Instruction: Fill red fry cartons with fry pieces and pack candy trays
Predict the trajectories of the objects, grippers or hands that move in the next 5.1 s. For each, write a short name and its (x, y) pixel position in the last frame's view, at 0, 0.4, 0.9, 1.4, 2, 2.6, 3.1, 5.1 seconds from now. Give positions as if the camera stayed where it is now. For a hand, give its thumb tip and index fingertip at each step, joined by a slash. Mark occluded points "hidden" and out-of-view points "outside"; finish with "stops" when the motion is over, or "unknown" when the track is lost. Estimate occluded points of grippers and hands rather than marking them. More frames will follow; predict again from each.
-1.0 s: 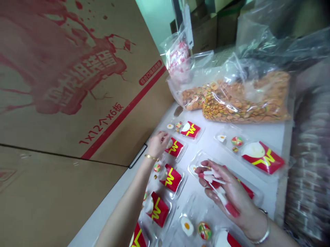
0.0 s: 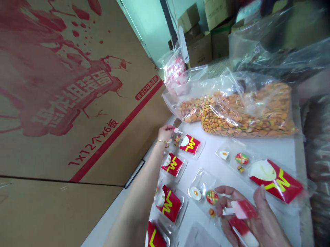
first handful of red-and-white popsicle candies: (241, 221) (238, 222) outside outside outside outside outside hidden
red-and-white popsicle candy: (242, 209) (238, 210) (245, 205) (231, 140) (242, 146) stops
red-and-white popsicle candy: hidden hidden hidden hidden hidden (208, 175) (215, 182) (215, 182)
left hand: (174, 130)/(174, 128) (174, 134)/(179, 134) (263, 215)/(262, 210) (240, 141)/(237, 137) outside (208, 174)/(206, 173) unknown
right hand: (253, 186)/(220, 194) (245, 185)/(214, 194) (270, 189)/(226, 192) (307, 212)/(278, 214) (293, 233)/(286, 235) outside/(274, 237) outside unknown

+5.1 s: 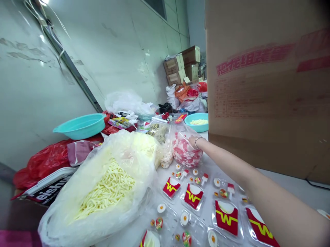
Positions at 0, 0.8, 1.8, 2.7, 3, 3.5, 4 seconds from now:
right hand: (183, 136)/(186, 137) (218, 145)/(220, 147) unknown

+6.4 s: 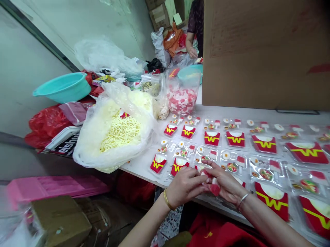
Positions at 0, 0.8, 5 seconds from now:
second handful of red-and-white popsicle candies: (211, 184) (204, 175) hidden
left hand: (208, 191)/(210, 180) (167, 152)/(172, 146) unknown
right hand: (203, 169)/(203, 161) (202, 156)/(200, 157) unknown

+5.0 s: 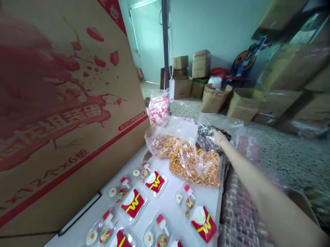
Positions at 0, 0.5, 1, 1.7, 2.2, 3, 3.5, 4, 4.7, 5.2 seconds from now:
handful of dark brown candies: (210, 134) (220, 133) (198, 205) hidden hidden hidden hidden hidden hidden hidden
right hand: (208, 138)/(212, 134) (223, 125)/(222, 128) (198, 186)/(192, 188) unknown

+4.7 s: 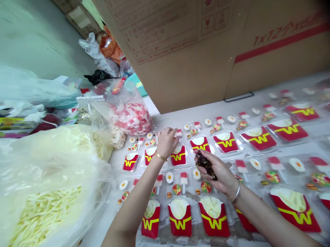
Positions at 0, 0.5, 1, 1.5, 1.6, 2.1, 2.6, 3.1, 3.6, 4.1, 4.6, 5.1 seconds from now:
handful of dark brown candies: (205, 165) (212, 159) (228, 158) (229, 157) (232, 156) (254, 153) (271, 150) (294, 149) (314, 144) outside outside outside
left hand: (180, 138)/(181, 134) (202, 147)/(203, 148) (193, 122)/(194, 123) (202, 127)/(205, 125) (218, 135)/(220, 134) (220, 116)/(216, 116) (258, 128)/(250, 132) (241, 111)/(240, 112) (300, 134)/(293, 134) (285, 104)/(286, 101) (267, 103)/(276, 101) outside
right hand: (202, 152)/(197, 153) (211, 146)/(208, 150) (224, 144)/(220, 146) (227, 144)/(220, 145) (229, 143)/(223, 145) (250, 140)/(246, 141) (270, 136)/(265, 137) (296, 135)/(289, 139) (321, 129)/(310, 132) outside outside outside

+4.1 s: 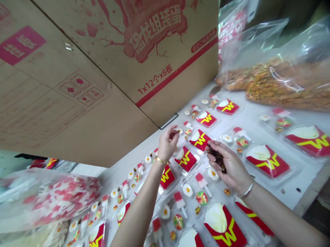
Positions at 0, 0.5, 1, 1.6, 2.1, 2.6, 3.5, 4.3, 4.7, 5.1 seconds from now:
handful of dark brown candies: (217, 158) (224, 155) (229, 145) (251, 143) (250, 139) (275, 141) outside outside outside (318, 166)
left hand: (180, 136)/(181, 132) (182, 129)/(187, 124) (219, 132)/(218, 134) (192, 107)/(192, 108) (244, 119)/(243, 121) (211, 92)/(208, 94) (307, 112)/(305, 117) outside (314, 147)/(298, 151) (298, 147)/(288, 145)
right hand: (212, 145)/(212, 145) (219, 141)/(217, 143) (226, 131)/(224, 135) (247, 128)/(241, 133) (251, 120)/(242, 129) (270, 122)/(254, 124) outside/(308, 128) outside outside/(317, 143) (318, 146)/(305, 144)

